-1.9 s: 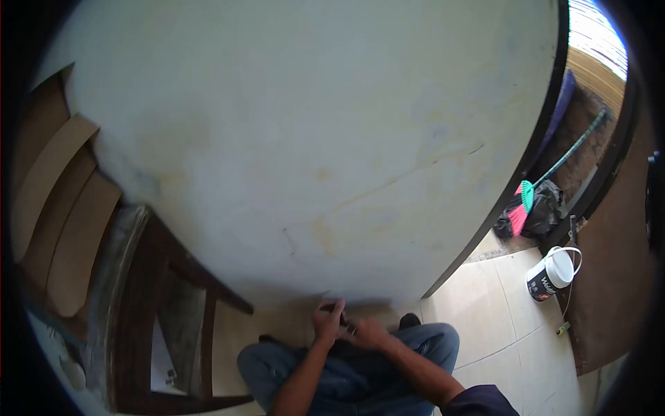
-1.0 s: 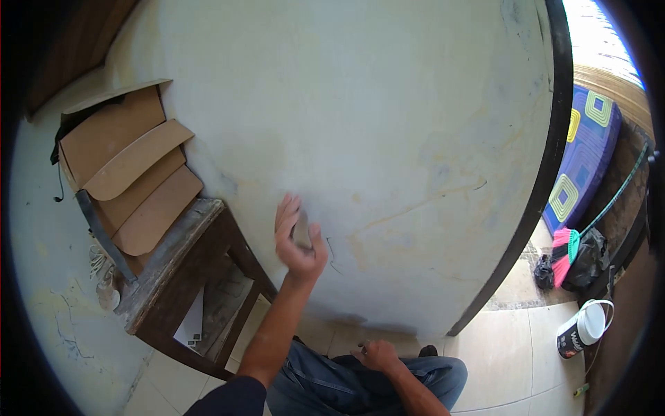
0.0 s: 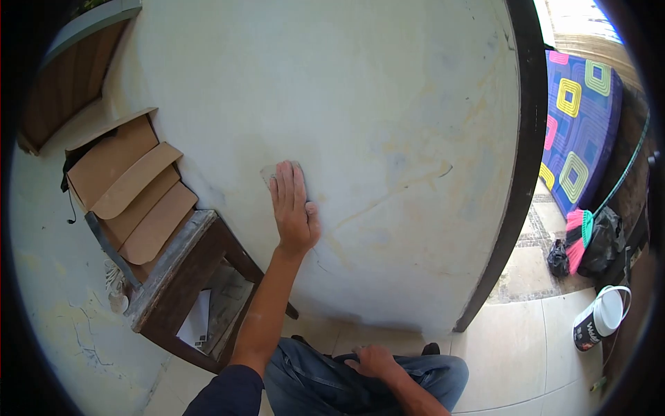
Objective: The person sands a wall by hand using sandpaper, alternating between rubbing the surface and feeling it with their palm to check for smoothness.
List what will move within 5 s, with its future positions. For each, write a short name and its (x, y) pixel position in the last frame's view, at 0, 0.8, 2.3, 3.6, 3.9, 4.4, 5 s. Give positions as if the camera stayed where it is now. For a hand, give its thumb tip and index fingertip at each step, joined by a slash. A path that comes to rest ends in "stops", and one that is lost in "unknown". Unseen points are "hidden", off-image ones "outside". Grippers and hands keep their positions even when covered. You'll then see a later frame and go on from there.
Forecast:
folded piece of sandpaper: (283, 182) (303, 129) (345, 138) (356, 165) (356, 166) (357, 169) (372, 260)
left hand: (307, 198)/(296, 167) (328, 154)/(328, 114) (372, 166)/(369, 124) (385, 191)/(384, 151) (386, 194)/(385, 152) (385, 198)/(385, 157) (383, 285)/(391, 260)
right hand: (346, 362)/(357, 354) (349, 360)/(360, 353) (398, 288)/(399, 293) stops

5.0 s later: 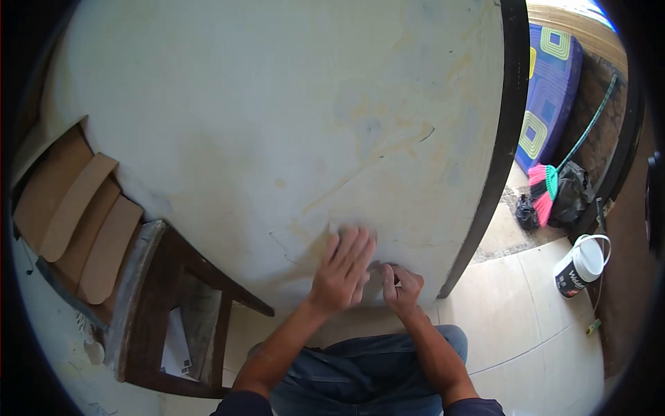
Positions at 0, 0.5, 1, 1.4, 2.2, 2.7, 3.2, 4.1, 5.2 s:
folded piece of sandpaper: (348, 244) (355, 296) (354, 303) (366, 296) (372, 217) (333, 158) (329, 134) (315, 148) (422, 123)
left hand: (365, 270)/(370, 241) (342, 302)/(347, 298) (339, 296)/(345, 298) (325, 295)/(330, 297) (296, 282)/(309, 289) (298, 282)/(310, 288) (307, 285)/(315, 294) (321, 287)/(316, 283) (299, 266)/(282, 255)
right hand: (384, 268)/(385, 270) (345, 294)/(349, 287) (341, 307)/(340, 304) (368, 301)/(359, 283) (364, 225)/(368, 183) (331, 184)/(320, 138) (325, 164)/(307, 128) (327, 182)/(288, 156) (432, 175)/(400, 130)

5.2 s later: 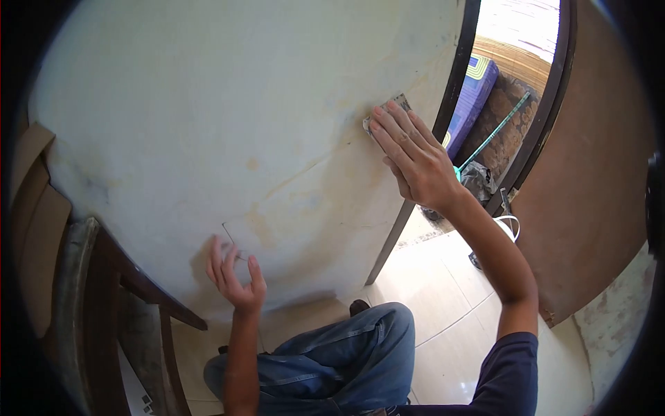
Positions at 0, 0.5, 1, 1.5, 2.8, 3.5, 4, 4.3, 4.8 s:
folded piece of sandpaper: (389, 119) (346, 65) (250, 109) (199, 149) (136, 182) (137, 224) (141, 222) (118, 199) (127, 171)
left hand: (251, 258)/(234, 247) (270, 270)/(234, 249) (270, 271)/(238, 250) (270, 273)/(241, 249) (198, 281)/(189, 278) (194, 283)/(190, 278) (171, 298)/(184, 291) (164, 303)/(179, 294) (172, 293)/(187, 291)
right hand: (388, 159)/(375, 121) (334, 101)/(317, 68) (269, 144)/(231, 128) (229, 173)/(186, 172) (160, 204)/(127, 203) (157, 233)/(127, 226) (161, 244)/(134, 232) (142, 221)/(111, 209) (154, 172)/(119, 169)

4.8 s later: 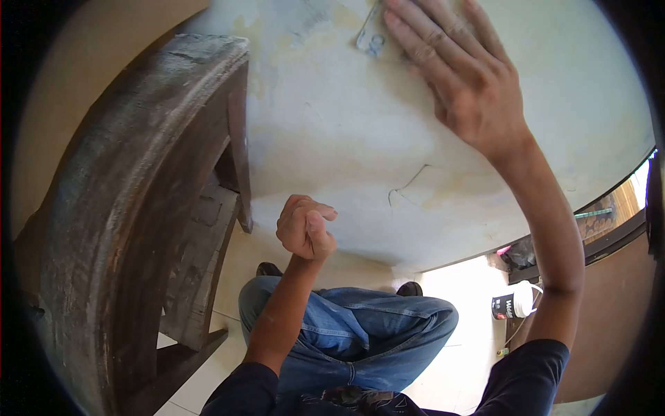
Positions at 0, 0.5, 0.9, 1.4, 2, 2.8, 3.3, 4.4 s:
folded piece of sandpaper: (390, 29) (461, 78) (522, 91) (478, 173) (547, 145) (543, 167) (530, 142) (559, 145)
left hand: (313, 211)/(325, 214) (337, 211)/(344, 216) (360, 215)/(360, 225) (383, 228)/(376, 238) (382, 226)/(376, 237) (382, 223)/(374, 236) (385, 223)/(375, 234) (398, 230)/(394, 229)
right hand: (430, 66)/(387, 16) (482, 122)/(455, 75) (521, 129)/(513, 91) (483, 194)/(471, 171) (535, 170)/(550, 144) (526, 177)/(535, 149) (518, 150)/(520, 114) (559, 162)/(560, 132)

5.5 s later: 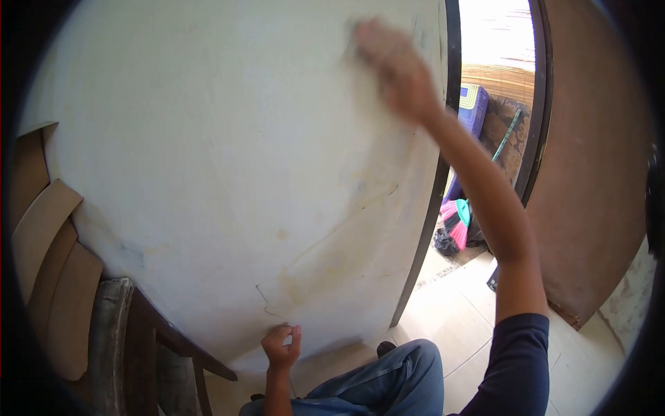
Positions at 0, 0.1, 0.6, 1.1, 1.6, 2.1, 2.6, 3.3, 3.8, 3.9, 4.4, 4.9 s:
folded piece of sandpaper: (374, 44) (398, 9) (385, 24) (426, 27) (424, 8) outside (408, 216) (411, 205) (410, 223) (402, 245) (399, 258) (402, 229)
left hand: (297, 328)/(293, 332) (296, 328)/(292, 332) (291, 327)/(288, 331) (293, 325)/(289, 331) (306, 276)/(302, 284) (314, 285)/(303, 288) (316, 329)/(310, 337) (308, 331)/(304, 340) (313, 331)/(309, 340) (315, 333)/(310, 343) (315, 333)/(311, 343) (323, 329)/(318, 332)
right hand: (381, 66)/(354, 40) (396, 30)/(376, 1) (390, 38)/(386, 12) (417, 36)/(421, 17) (414, 19)/outside outside (400, 229)/(406, 205) (400, 217)/(409, 196) (399, 236)/(408, 215) (395, 257)/(402, 237) (391, 267)/(397, 247) (397, 245)/(401, 220)

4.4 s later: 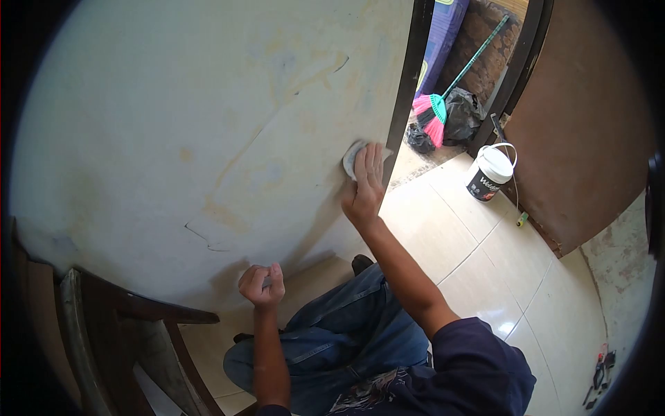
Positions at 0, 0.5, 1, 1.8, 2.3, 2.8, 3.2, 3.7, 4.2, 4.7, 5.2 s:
folded piece of sandpaper: (364, 159) (364, 122) (371, 106) (356, 149) (334, 158) (327, 154) outside (393, 37) (388, 37) outside outside
left hand: (273, 263)/(271, 276) (282, 257)/(277, 262) (293, 168)/(292, 146) (286, 118)/(273, 77) (285, 117)/(273, 81) (279, 125)/(262, 81) (281, 122)/(265, 82) unknown
right hand: (355, 171)/(360, 145) (358, 143)/(362, 110) (359, 127)/(365, 94) (352, 159)/(354, 130) (331, 171)/(327, 141) (324, 171)/(317, 141) (366, 16)/outside (378, 44)/(397, 14) (372, 52)/(386, 20) outside outside

